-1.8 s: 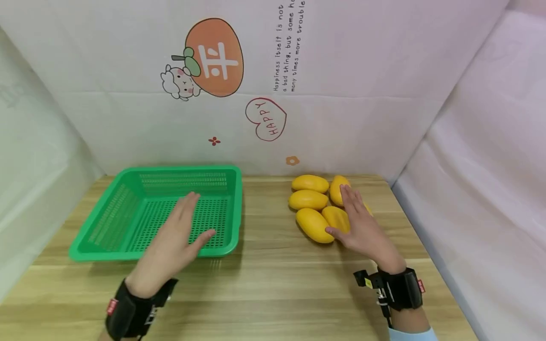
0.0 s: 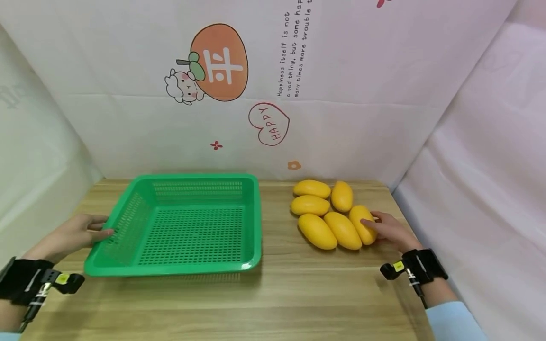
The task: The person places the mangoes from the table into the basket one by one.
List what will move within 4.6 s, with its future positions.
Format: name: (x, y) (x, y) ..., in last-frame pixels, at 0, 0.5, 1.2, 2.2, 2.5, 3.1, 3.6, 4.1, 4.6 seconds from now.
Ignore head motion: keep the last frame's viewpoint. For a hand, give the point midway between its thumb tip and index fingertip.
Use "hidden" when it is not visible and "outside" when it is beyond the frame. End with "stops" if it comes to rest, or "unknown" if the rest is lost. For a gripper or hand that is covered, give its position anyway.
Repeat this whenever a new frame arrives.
green plastic basket: (183, 224) (192, 230) (205, 237) stops
yellow mango: (363, 224) (364, 226) (366, 229) (371, 228) (367, 226) (355, 222) (345, 222) (335, 222) (324, 225)
left hand: (119, 226) (124, 232) (133, 233) stops
right hand: (370, 215) (371, 219) (372, 223) (378, 219) (375, 217) (359, 214) (349, 212) (339, 213) (330, 213)

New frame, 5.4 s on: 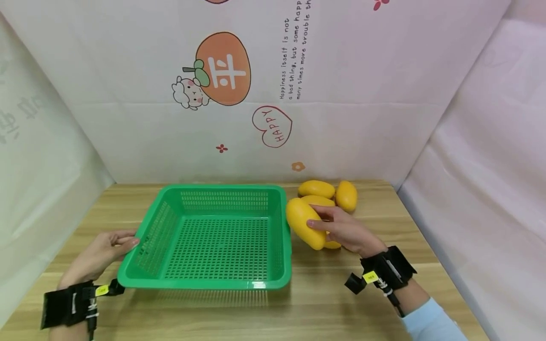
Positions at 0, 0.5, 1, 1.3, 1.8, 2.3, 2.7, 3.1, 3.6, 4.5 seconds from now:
yellow mango: (306, 224) (293, 224) (282, 225) (279, 227) (273, 229) (270, 230) (265, 231) (261, 233) (253, 238) (249, 244)
right hand: (310, 215) (295, 217) (285, 219) (281, 220) (275, 221) (271, 221) (266, 226) (261, 227) (252, 233) (248, 239)

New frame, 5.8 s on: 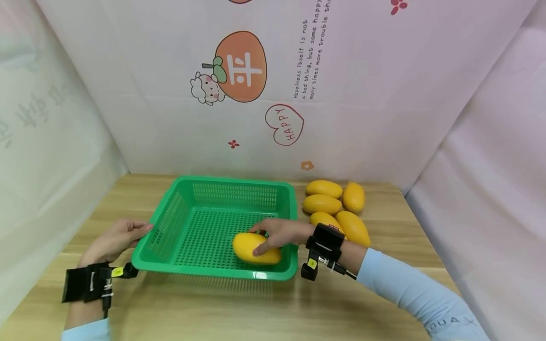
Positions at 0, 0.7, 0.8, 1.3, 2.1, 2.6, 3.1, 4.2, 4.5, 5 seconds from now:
right hand: (255, 244) (256, 255) (256, 258) (254, 258) (257, 251) (260, 243) (275, 230) (355, 209) (357, 213) (355, 219)

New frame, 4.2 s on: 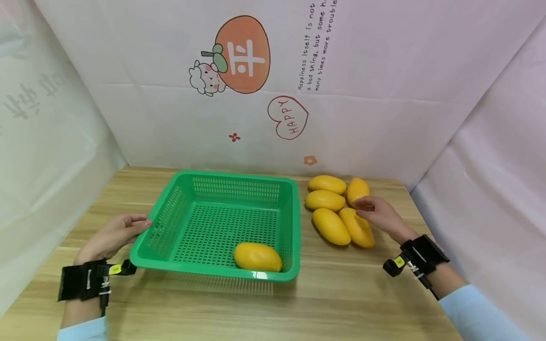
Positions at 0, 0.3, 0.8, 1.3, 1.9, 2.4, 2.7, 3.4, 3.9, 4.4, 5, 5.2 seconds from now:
yellow mango: (357, 227) (357, 227) (355, 228) (353, 229) (356, 228) (356, 227) (355, 226) (356, 225) (354, 225) (351, 226) (341, 225) (336, 221)
right hand: (360, 207) (361, 212) (359, 217) (354, 220) (359, 220) (360, 217) (359, 217) (360, 217) (358, 217) (353, 217) (346, 212) (344, 209)

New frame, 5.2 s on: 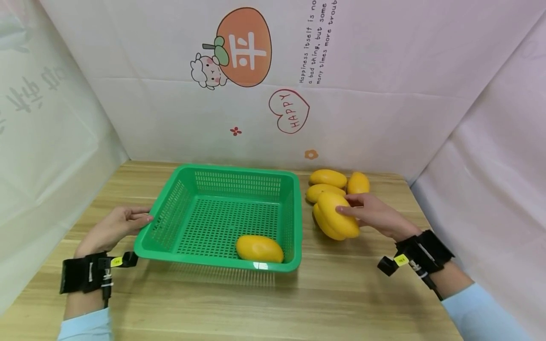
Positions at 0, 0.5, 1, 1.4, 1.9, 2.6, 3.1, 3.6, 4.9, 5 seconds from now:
yellow mango: (338, 214) (327, 210) (318, 207) (309, 206) (298, 206) (281, 203) (270, 208) (267, 215) (264, 226) (264, 226)
right hand: (345, 203) (334, 199) (320, 198) (311, 198) (301, 200) (283, 200) (269, 201) (264, 207) (258, 217) (259, 218)

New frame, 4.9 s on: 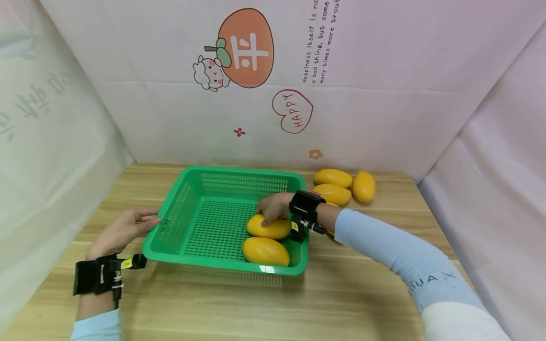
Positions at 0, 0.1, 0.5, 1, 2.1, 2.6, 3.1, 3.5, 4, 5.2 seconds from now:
yellow mango: (337, 227) (337, 227) (337, 227) (337, 227) (337, 227) (337, 227) (338, 219) (337, 218) (334, 220) (337, 201)
right hand: (262, 218) (263, 219) (264, 216) (272, 207) (327, 196) (338, 203) (341, 208) (339, 211) (334, 217) (340, 195)

